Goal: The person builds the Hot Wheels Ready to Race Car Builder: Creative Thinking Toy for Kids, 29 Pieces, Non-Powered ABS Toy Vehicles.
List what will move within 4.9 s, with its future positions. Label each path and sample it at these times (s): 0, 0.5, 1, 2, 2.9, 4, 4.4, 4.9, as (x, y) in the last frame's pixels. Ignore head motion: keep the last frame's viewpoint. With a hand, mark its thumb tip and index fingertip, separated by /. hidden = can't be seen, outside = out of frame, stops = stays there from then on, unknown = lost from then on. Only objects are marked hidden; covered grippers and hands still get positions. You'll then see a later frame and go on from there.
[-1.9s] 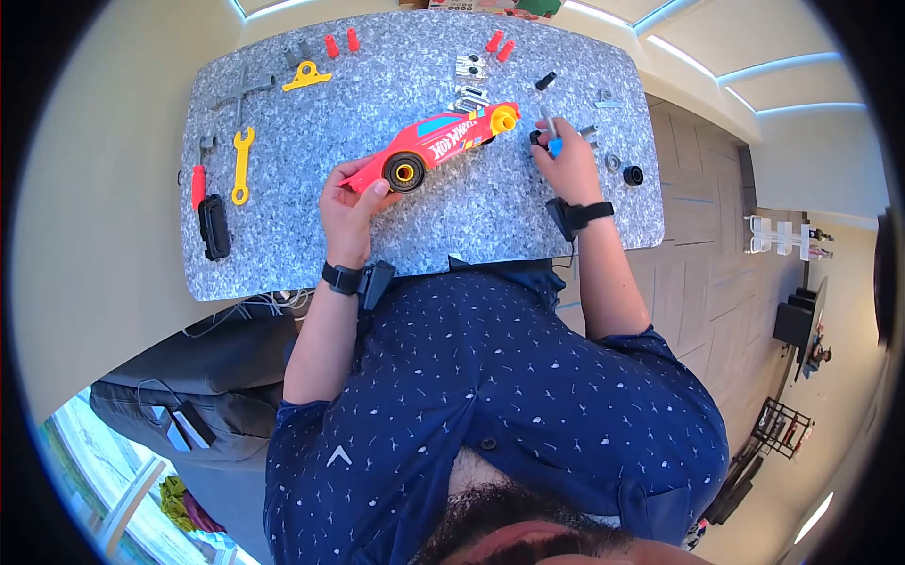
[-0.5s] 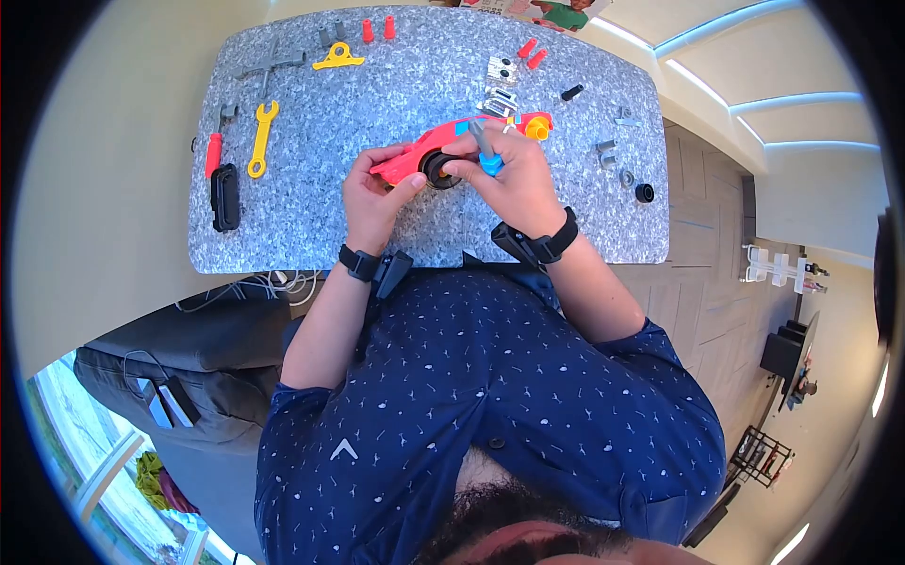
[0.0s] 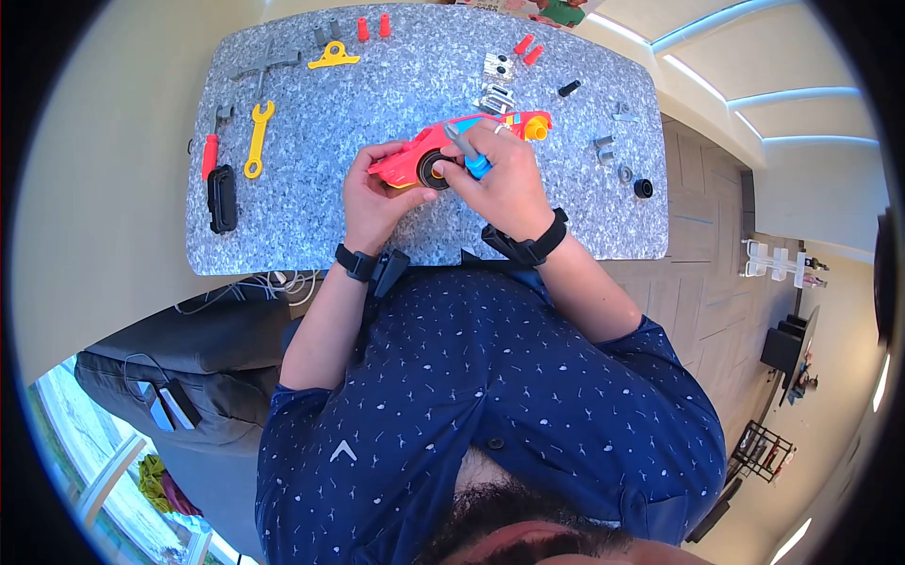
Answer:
red toy car body: (436, 141) (450, 135) (452, 136) (464, 137) (461, 137) (456, 137) (452, 137) (430, 147)
blue-handled screwdriver: (472, 157) (465, 165) (470, 169) (574, 166) (574, 148) (504, 178) (477, 166) (474, 162)
black plastic screw: (568, 89) (568, 89) (568, 89) (568, 89) (539, 131) (444, 165) (442, 177) (446, 176)
right hand: (442, 171)/(457, 155) (439, 176)/(455, 159) (439, 191)/(445, 155) (549, 160)/(558, 142) (542, 138)/(523, 108) (517, 198)/(502, 170) (488, 191)/(470, 175) (476, 201)/(471, 182)

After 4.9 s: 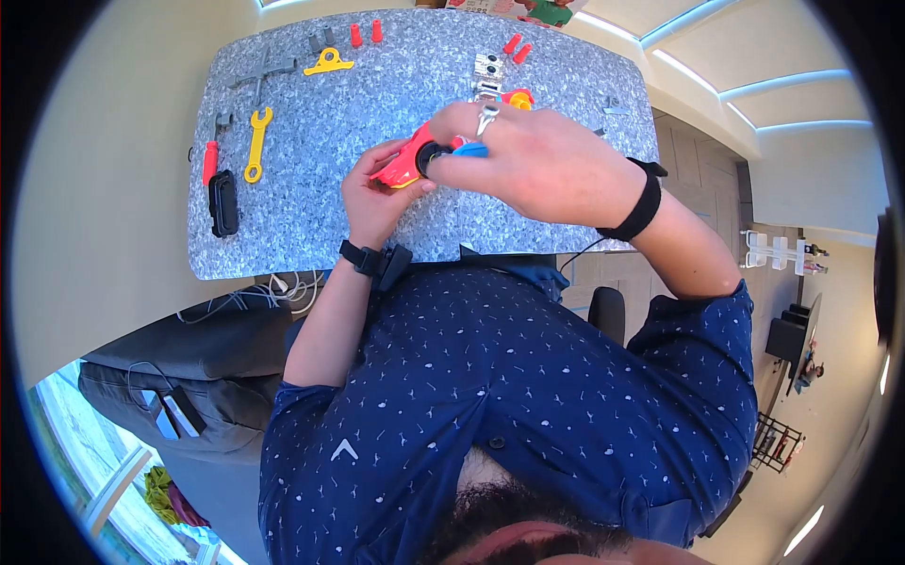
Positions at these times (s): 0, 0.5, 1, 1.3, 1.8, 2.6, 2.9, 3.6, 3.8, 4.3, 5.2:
red toy car body: (424, 144) (434, 139) (443, 134) (438, 132) (438, 134) (447, 134) (449, 132) (450, 133) (452, 134) (461, 136) (468, 159)
blue-handled screwdriver: (465, 150) (453, 162) (463, 151) (457, 152) (445, 157) (454, 162) (452, 162) (452, 163) (494, 141) (652, 145) (582, 141)
black wheel rim: (430, 160) (433, 159) (436, 159) (435, 159) (435, 161) (438, 163) (437, 163) (438, 163) (439, 163) (437, 165) (440, 188)
black plastic screw: (439, 163) (442, 162) (441, 156) (440, 156) (442, 158) (445, 162) (445, 162) (444, 162) (440, 163) (439, 166) (442, 190)
right hand: (469, 187)/(464, 168) (479, 176)/(481, 152) (485, 157)/(487, 137) (480, 164)/(483, 142) (468, 176)/(472, 151) (492, 161)/(492, 149) (495, 165)/(497, 149) (490, 166)/(495, 162) (515, 142)/(506, 119) (631, 141)/(642, 137) (561, 140)/(561, 134)

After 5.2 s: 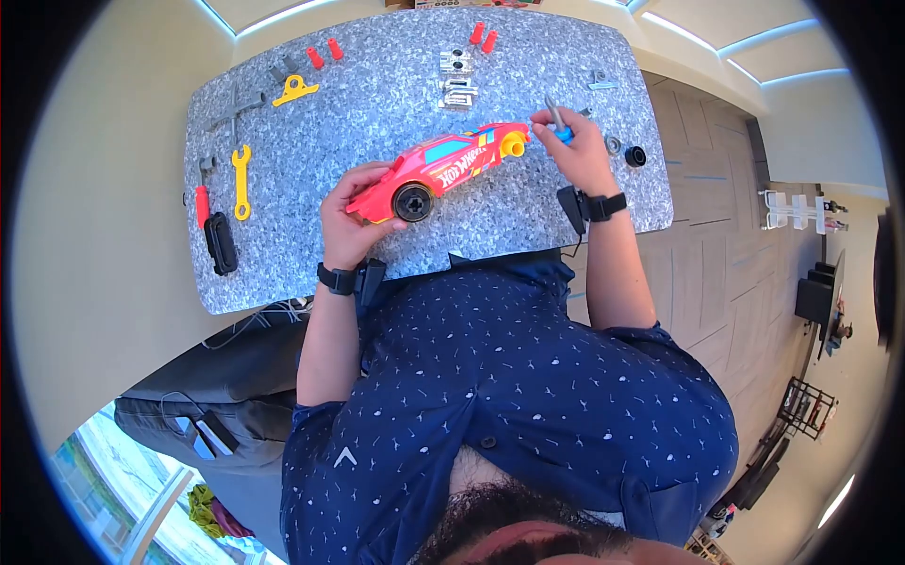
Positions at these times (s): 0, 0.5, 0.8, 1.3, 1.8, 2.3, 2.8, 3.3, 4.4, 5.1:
red toy car body: (437, 168) (427, 177) (437, 186) (432, 179) (429, 174) (431, 176) (431, 172) (431, 172) hidden (429, 171)
blue-handled screwdriver: (561, 127) (543, 141) (589, 171) (655, 151) (576, 162) (590, 166) (630, 140) (635, 144) (529, 157) (552, 154)
black wheel rim: (413, 203) (397, 212) (404, 223) (401, 213) (396, 207) (397, 208) (396, 206) (394, 207) hidden (395, 203)
black plastic screw: (414, 205) (397, 214) (405, 226) (401, 216) (396, 208) (397, 209) (396, 208) (394, 207) hidden (395, 203)
small black tire: (635, 157) (635, 157) (635, 157) (641, 151) (531, 154) (507, 155) (508, 155) (509, 154) hidden (506, 152)
gray wheel rim: (612, 144) (612, 144) (612, 144) (612, 144) (612, 144) (612, 144) (616, 141) (605, 142) (504, 155) (507, 152)
right hand: (538, 129)/(537, 122) (517, 149)/(510, 139) (566, 171)/(573, 155) (634, 156)/(641, 137) (529, 178)/(537, 138) (550, 168)/(561, 128) (606, 151)/(618, 136) (606, 145)/(603, 130) (514, 157)/(511, 145) (519, 160)/(524, 138)

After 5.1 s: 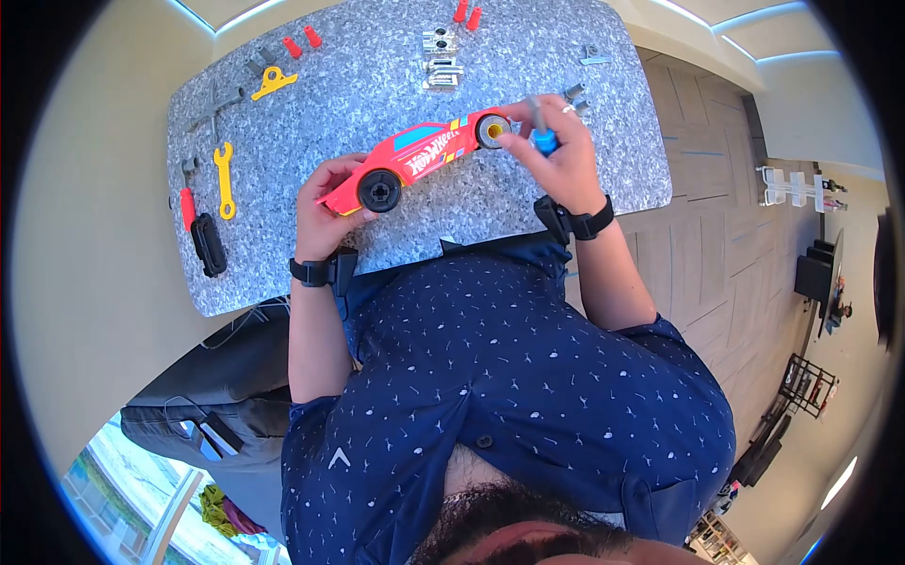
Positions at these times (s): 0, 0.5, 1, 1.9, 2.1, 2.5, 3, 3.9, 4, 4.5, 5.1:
red toy car body: (413, 155) (414, 155) (415, 156) (417, 157) (417, 158) (424, 163) (423, 171) stops
blue-handled screwdriver: (542, 131) (593, 127) (589, 100) (561, 110) (555, 132) (560, 139) (554, 158) (553, 165) stops
black wheel rim: (379, 191) (380, 189) (381, 189) (384, 189) (387, 194) (405, 204) (425, 218) (431, 221) stops
black plastic screw: (379, 191) (380, 191) (381, 191) (384, 191) (389, 195) (408, 205) (429, 219) (436, 223) stops
small black tire: (492, 131) (493, 130) (493, 130) (494, 130) (492, 130) (499, 136) (499, 143) stops
gray wheel rim: (493, 131) (494, 131) (493, 132) (491, 133) (489, 133) (494, 141) (494, 148) stops
gray plastic screw: (574, 92) (574, 92) (569, 90) (496, 132) (495, 132) (500, 140) (508, 144) stops
right hand: (507, 139)/(511, 115) (578, 129)/(584, 106) (562, 105)/(566, 77) (544, 128)/(540, 93) (560, 146)/(545, 110) (579, 155)/(567, 126) (562, 162)/(570, 138) (548, 171)/(569, 120) (545, 171)/(567, 118) (549, 172)/(567, 122) (544, 173)/(560, 136)

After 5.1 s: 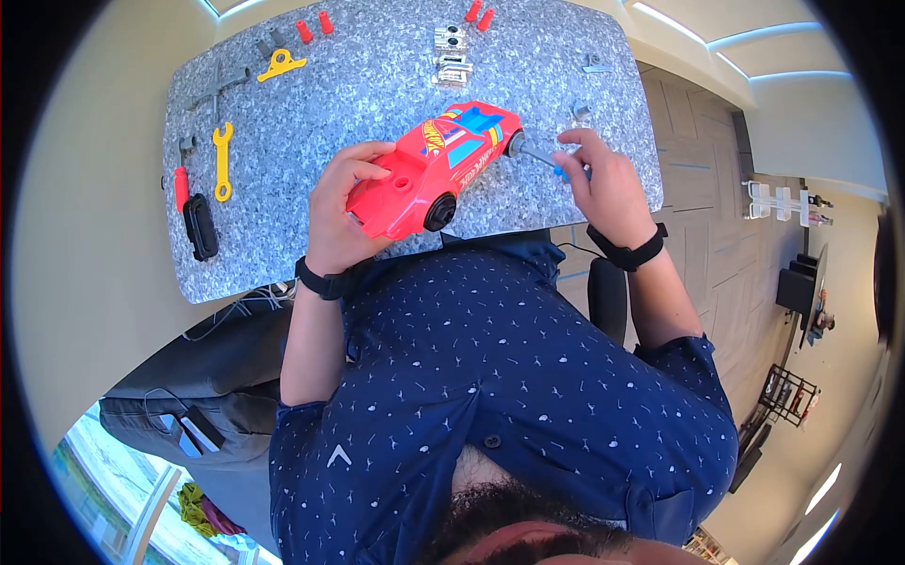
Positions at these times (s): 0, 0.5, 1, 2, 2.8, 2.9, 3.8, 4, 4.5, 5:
blue-handled screwdriver: (557, 167) (557, 161) (587, 152) (534, 150) (488, 65) (463, 58) (522, 95) (522, 112) (500, 124) (504, 86)
black plastic screw: (445, 213) (442, 209) (425, 213) hidden hidden hidden hidden hidden hidden hidden
chrome ribbed engine piece: (452, 71) (452, 71) (452, 71) (452, 71) (452, 71) (451, 71) (486, 98) (483, 114) (481, 140) (487, 139)
left hand: (419, 222)/(389, 173) (413, 218)/(386, 173) (397, 204)/(387, 156) (347, 174)/(344, 130) (354, 169)/(337, 132) (348, 169)/(328, 132) (485, 132)/(493, 77) (475, 139)/(487, 94) (474, 161)/(474, 119) (477, 166)/(476, 131)
right hand: (550, 170)/(566, 136) (549, 171)/(557, 156) (577, 161)/(583, 144) (511, 154)/(522, 145) (478, 79)/(479, 59) (462, 70)/(460, 52) (491, 101)/(488, 110) (497, 120)/(505, 110) (488, 144)/(484, 120) (489, 106)/(484, 80)

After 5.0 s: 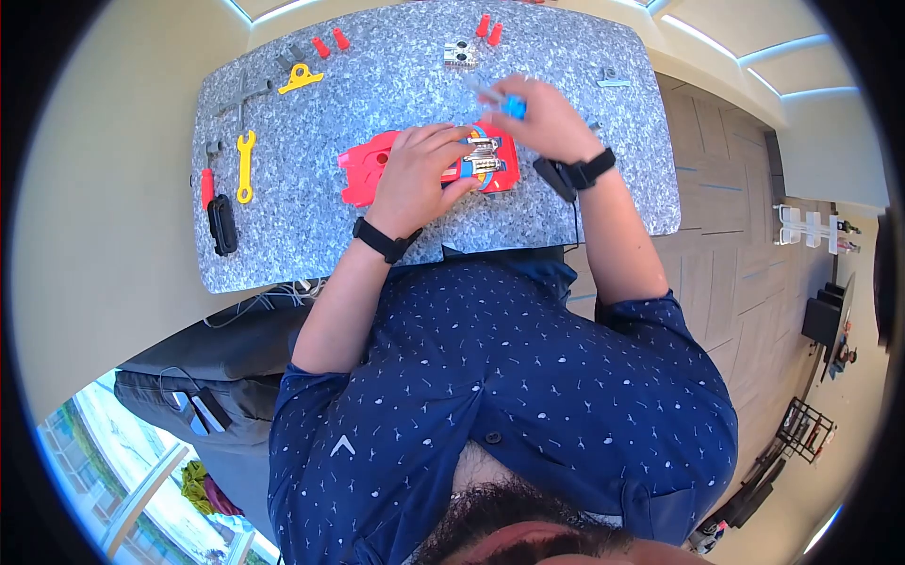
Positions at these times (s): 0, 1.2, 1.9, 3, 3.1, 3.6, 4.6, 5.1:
blue-handled screwdriver: (503, 102) (461, 152) (482, 150) (443, 155) (432, 162) (451, 116) (373, 126) (378, 124)
chrome engine piece with two holes: (461, 54) (416, 163) (391, 167) stops
red plastic screw: (495, 34) (495, 34) (495, 34) (410, 155) (398, 168) (386, 148) hidden hidden
left hand: (474, 182)/(473, 147) (427, 179)/(420, 137) (402, 184)/(397, 144) (405, 184)/(385, 132) (403, 189)/(390, 140) (389, 165)/(390, 131) (385, 153)/(380, 133) (384, 149)/(381, 122)
right hand: (488, 122)/(485, 96) (435, 165)/(448, 156) (460, 166)/(469, 152) (424, 170)/(414, 161) (412, 180)/(401, 175) (439, 139)/(438, 120) (388, 140)/(377, 112) (363, 137)/(361, 104)

